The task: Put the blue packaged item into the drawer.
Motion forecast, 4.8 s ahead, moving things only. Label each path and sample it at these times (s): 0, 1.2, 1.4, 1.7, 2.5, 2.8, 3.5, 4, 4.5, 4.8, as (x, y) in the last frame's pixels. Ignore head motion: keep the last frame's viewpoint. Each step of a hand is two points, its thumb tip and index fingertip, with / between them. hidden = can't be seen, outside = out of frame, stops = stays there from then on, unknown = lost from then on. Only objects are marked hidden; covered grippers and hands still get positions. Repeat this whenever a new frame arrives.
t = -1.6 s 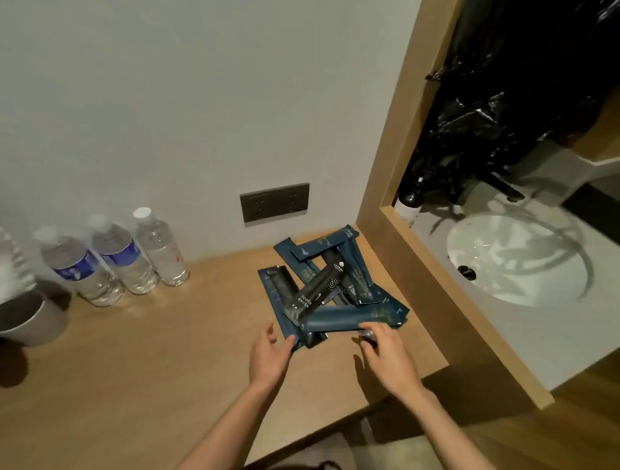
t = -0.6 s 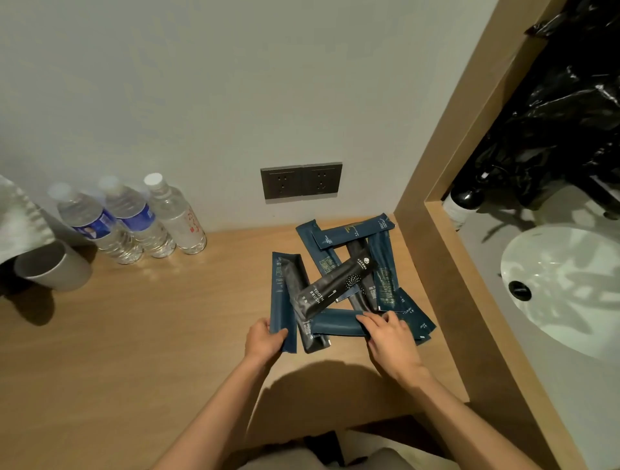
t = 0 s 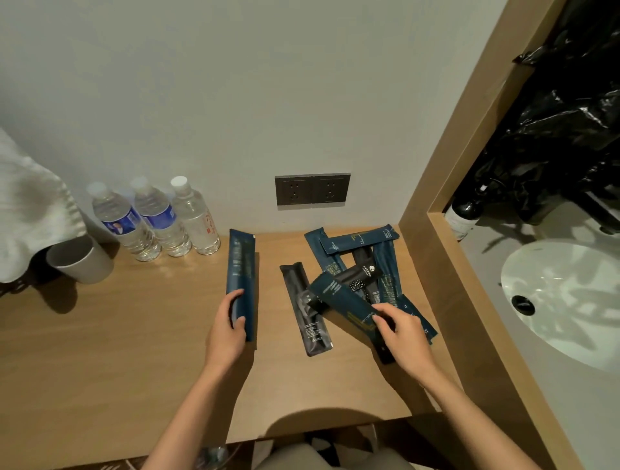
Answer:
blue toiletry packet: (241, 284) (290, 259) (287, 250) (285, 249) (303, 263) (314, 310) outside outside outside outside
blue toiletry packet: (353, 308) (315, 291) (310, 280) (310, 276) (329, 294) (340, 345) outside outside outside outside
blue toiletry packet: (387, 271) (387, 271) (387, 274) (386, 276) (423, 303) (440, 366) outside outside outside outside
left hand: (242, 315)/(243, 288) (304, 289)/(307, 294) (299, 279)/(303, 283) (298, 273)/(302, 276) (318, 289)/(321, 294) (327, 337)/(330, 344) outside outside outside outside
right hand: (375, 316)/(368, 305) (386, 277)/(386, 268) (387, 271)/(392, 261) (378, 270)/(389, 256) (416, 291)/(422, 271) (432, 354)/(442, 327) outside outside outside outside

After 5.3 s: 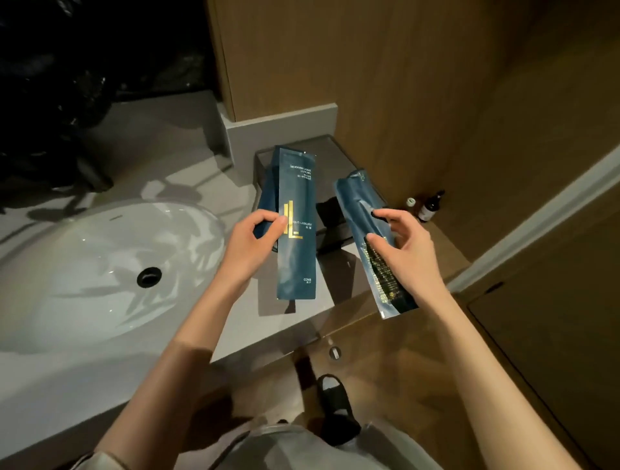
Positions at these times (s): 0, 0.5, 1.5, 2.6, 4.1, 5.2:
blue toiletry packet: (270, 196) (289, 175) (298, 179) stops
blue toiletry packet: (296, 224) (315, 199) (319, 205) (315, 195) (315, 195) (315, 187)
blue toiletry packet: (375, 243) (352, 184) (331, 174) (340, 170) (340, 170) (338, 164)
gray organizer drawer: (331, 238) (331, 238) (331, 238) (331, 238) (379, 282) (380, 284)
left hand: (285, 218)/(289, 224) (310, 189)/(309, 196) (338, 246)/(323, 215) (322, 260)/(322, 258) (365, 338)/(379, 351) (326, 206)/(296, 182)
right hand: (367, 233)/(372, 212) (350, 176)/(348, 158) (351, 207)/(340, 190) (360, 216)/(341, 207) (362, 215)/(341, 209) (351, 195)/(344, 168)

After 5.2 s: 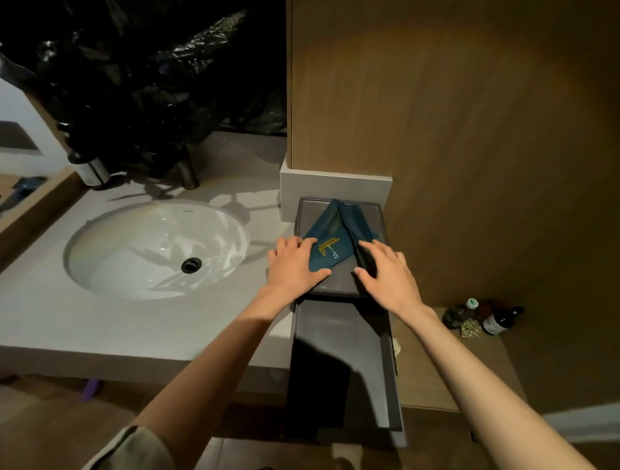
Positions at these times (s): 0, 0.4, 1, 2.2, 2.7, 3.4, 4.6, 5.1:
blue toiletry packet: (327, 246) (330, 245) (302, 244) (281, 298) (229, 329) (264, 332) (263, 333) (301, 342)
blue toiletry packet: (359, 233) (362, 228) (385, 240) (313, 354) (325, 391) (313, 356) (308, 360) (303, 354)
left hand: (329, 268)/(313, 235) (322, 271)/(316, 229) (304, 269)/(307, 253) (307, 348)/(299, 320) (238, 354)/(243, 340) (294, 373)/(279, 340) (286, 369)/(280, 349) (298, 377)/(286, 374)
right hand: (357, 267)/(362, 238) (374, 259)/(377, 230) (411, 265)/(413, 244) (321, 348)/(318, 337) (335, 380)/(330, 379) (323, 347)/(320, 336) (305, 388)/(311, 321) (316, 336)/(315, 311)

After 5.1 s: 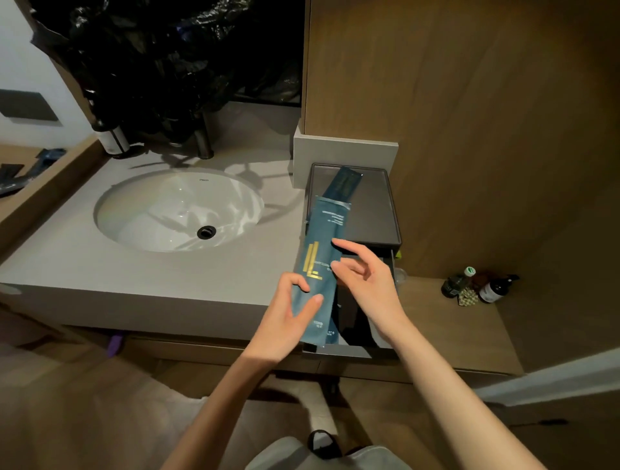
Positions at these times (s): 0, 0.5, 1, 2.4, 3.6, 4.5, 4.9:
blue toiletry packet: (339, 190) (339, 190) (339, 190) (339, 190) (338, 191) (350, 180) (351, 181)
blue toiletry packet: (320, 268) (372, 319) (354, 299) (338, 296) (340, 302) stops
left hand: (318, 296)/(308, 292) (318, 282)/(302, 261) (326, 306)/(305, 266) (324, 314)/(307, 272) (333, 213)/(318, 189) (315, 206)/(332, 179) (339, 207)/(336, 187)
right hand: (333, 262)/(332, 242) (371, 299)/(362, 289) (363, 286)/(349, 275) (329, 329)/(325, 269) (364, 240)/(361, 222) (362, 240)/(357, 223) (377, 217)/(375, 199)

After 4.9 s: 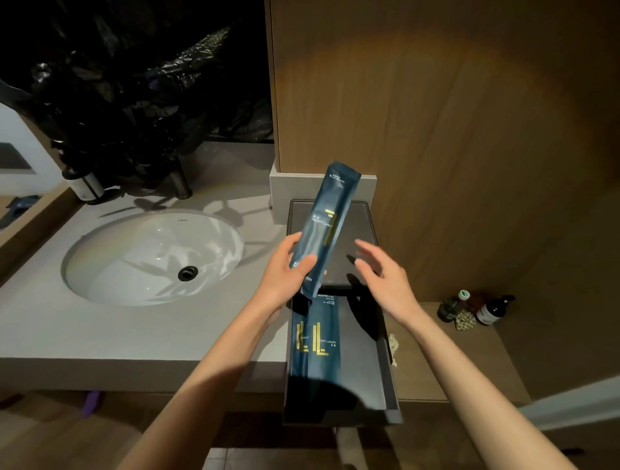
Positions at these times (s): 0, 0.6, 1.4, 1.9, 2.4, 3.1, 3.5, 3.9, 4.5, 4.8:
blue toiletry packet: (325, 228) (346, 293) (301, 313) (366, 366) (351, 351) (340, 346) (339, 347) (339, 348) (333, 338) (333, 338)
left hand: (315, 254)/(312, 232) (324, 334)/(316, 301) (274, 271)/(264, 247) (300, 305)/(292, 277) (324, 369)/(329, 331) (319, 373)/(318, 328) (320, 374)/(319, 328) (319, 374)/(317, 328) (313, 354)/(309, 317) (223, 402)/(221, 374)
right hand: (357, 260)/(354, 239) (360, 271)/(405, 238) (333, 306)/(333, 289) (365, 340)/(363, 334) (364, 330)/(364, 315) (342, 347)/(343, 307) (330, 379)/(342, 319) (343, 393)/(331, 318) (333, 354)/(322, 315) (293, 359)/(281, 329)

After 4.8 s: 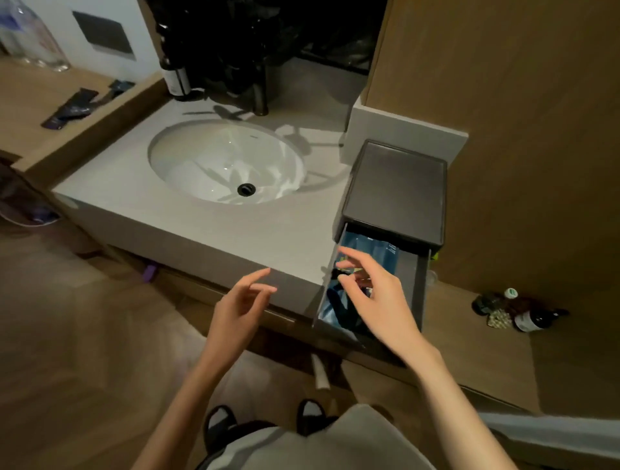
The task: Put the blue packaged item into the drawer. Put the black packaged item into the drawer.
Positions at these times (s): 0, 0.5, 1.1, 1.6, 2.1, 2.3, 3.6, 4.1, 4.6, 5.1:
blue toiletry packet: hidden hidden (113, 92) (113, 92) (113, 92) (113, 92) (94, 79) (66, 60) (48, 53) (24, 41)
blue toiletry packet: hidden hidden (126, 120) (126, 120) (126, 120) (126, 120) (128, 119) (122, 119) (126, 91) (51, 45)
left hand: (270, 292)/(273, 269) (63, 300)/(71, 284) outside outside (15, 68)/(26, 65) (54, 74)/(64, 72) (93, 83)/(98, 81) (69, 66)/(73, 60) (57, 60)/(61, 34) (33, 42)/(42, 41)
right hand: (341, 277)/(337, 248) (148, 281)/(143, 261) (20, 193)/(15, 181) outside (40, 88)/(50, 81) (70, 104)/(83, 98) (120, 123)/(137, 116) (129, 119)/(121, 115) (133, 86)/(134, 88) (58, 34)/(64, 40)

